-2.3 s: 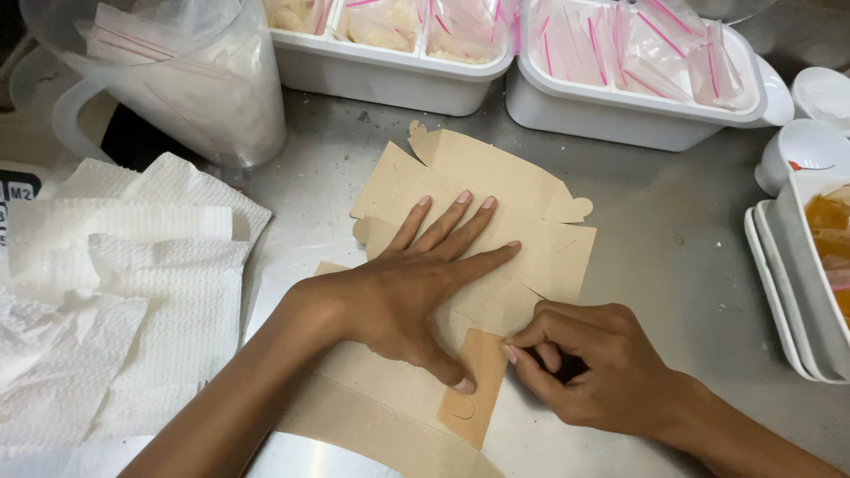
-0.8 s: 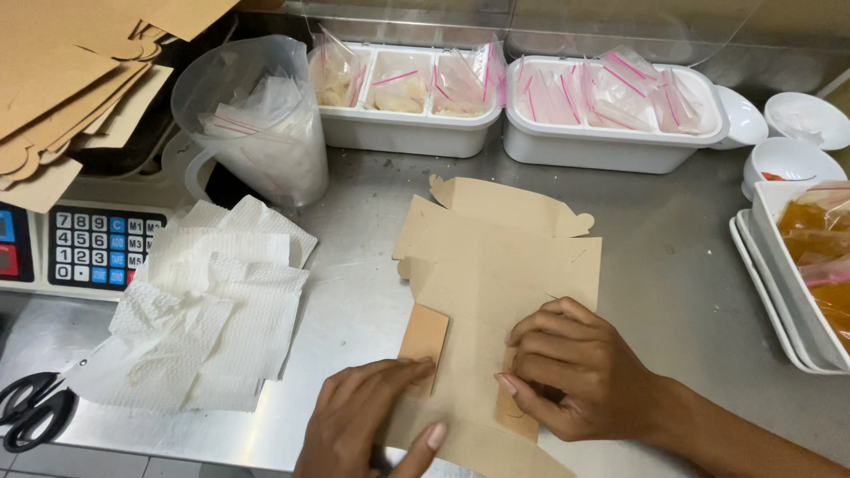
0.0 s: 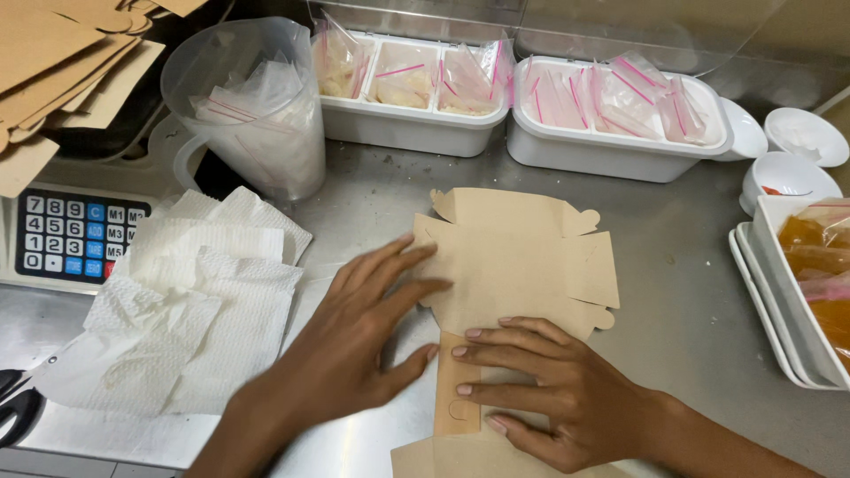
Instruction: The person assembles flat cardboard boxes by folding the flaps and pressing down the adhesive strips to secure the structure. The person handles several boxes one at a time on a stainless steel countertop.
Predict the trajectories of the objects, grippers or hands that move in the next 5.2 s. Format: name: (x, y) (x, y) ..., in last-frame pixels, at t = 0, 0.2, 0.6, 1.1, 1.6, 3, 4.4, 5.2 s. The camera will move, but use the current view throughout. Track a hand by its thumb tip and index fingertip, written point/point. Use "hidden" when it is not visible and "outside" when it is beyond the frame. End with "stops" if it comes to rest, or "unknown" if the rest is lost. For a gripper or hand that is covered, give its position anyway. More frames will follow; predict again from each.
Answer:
left hand: (438, 351)/(452, 289) (441, 340)/(471, 243) (447, 331)/(467, 235) (444, 374)/(470, 237) (442, 414)/(467, 246) (446, 330)/(465, 240) (443, 430)/(476, 256) (442, 340)/(464, 246)
right hand: (489, 419)/(461, 396) (487, 413)/(461, 392) (481, 403)/(460, 382) stops

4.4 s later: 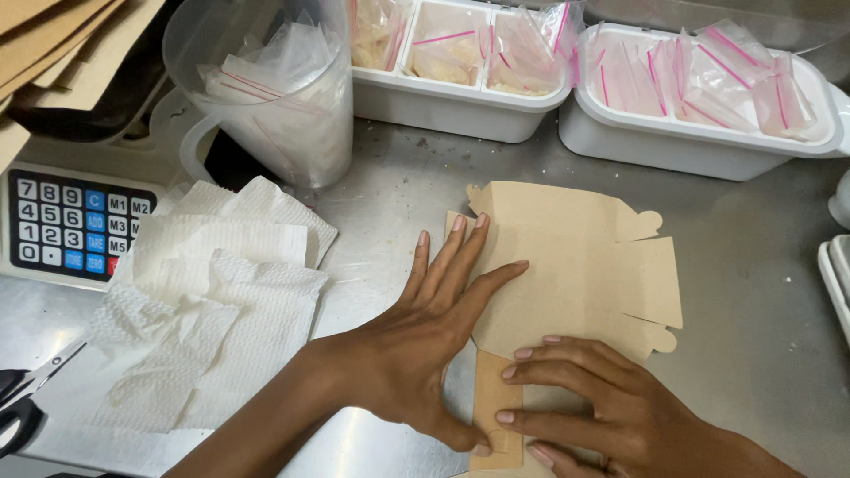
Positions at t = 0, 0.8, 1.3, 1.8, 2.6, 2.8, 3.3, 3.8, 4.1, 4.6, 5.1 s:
left hand: (482, 460)/(527, 267) (483, 359)/(514, 255) (487, 416)/(520, 263) (483, 456)/(527, 270) (490, 353)/(522, 261) (489, 355)/(526, 265) (483, 448)/(532, 275) (482, 429)/(529, 271) (479, 347)/(520, 262) (486, 386)/(521, 263) (482, 441)/(525, 269)

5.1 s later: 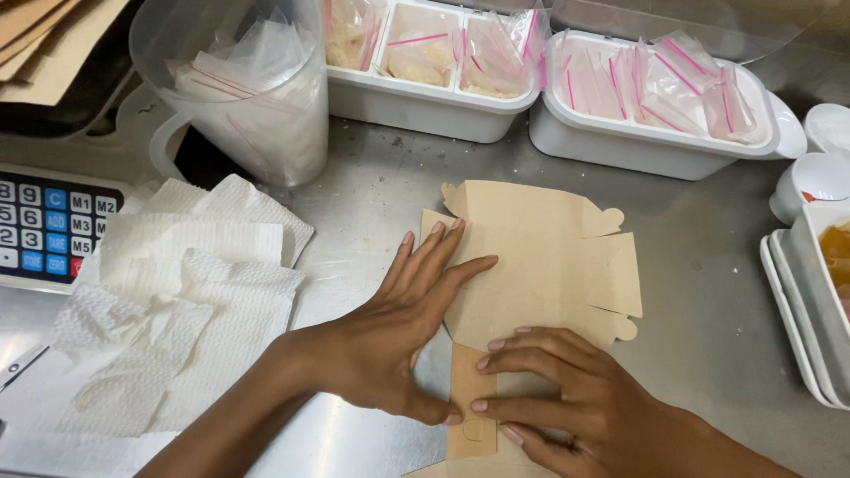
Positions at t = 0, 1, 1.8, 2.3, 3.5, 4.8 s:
flat brown cardboard box blank: (534, 343) (533, 340) (536, 342) (538, 337) (536, 354) (502, 343)
left hand: (457, 428)/(497, 262) (460, 452)/(500, 268) (469, 417)/(511, 283) (468, 335)/(499, 263) (436, 425)/(510, 375) (359, 216)/(388, 189)
right hand: (501, 421)/(477, 411) (501, 414)/(480, 407) (516, 403)/(496, 386) (517, 398)/(497, 384) (618, 427)/(579, 400) (647, 243)/(632, 247)

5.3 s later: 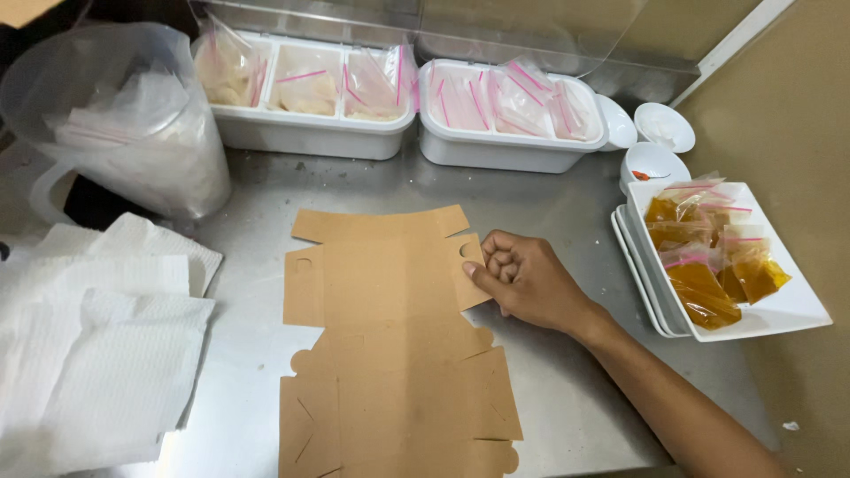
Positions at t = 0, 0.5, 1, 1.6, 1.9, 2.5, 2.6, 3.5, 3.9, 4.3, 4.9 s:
flat brown cardboard box blank: (396, 345) (393, 341) (393, 349) (394, 350) (394, 352) (376, 350) (367, 344) (371, 343) (370, 342) (372, 341) (371, 348)
right hand: (475, 271)/(483, 277) (472, 270)/(479, 277) (469, 280)/(492, 292) (474, 283)/(496, 297) (474, 287)/(498, 301) (445, 316)/(461, 320) (438, 319)/(442, 324) (456, 289)/(486, 296) (440, 331)/(477, 332) (458, 306)/(492, 314) (464, 292)/(495, 298)

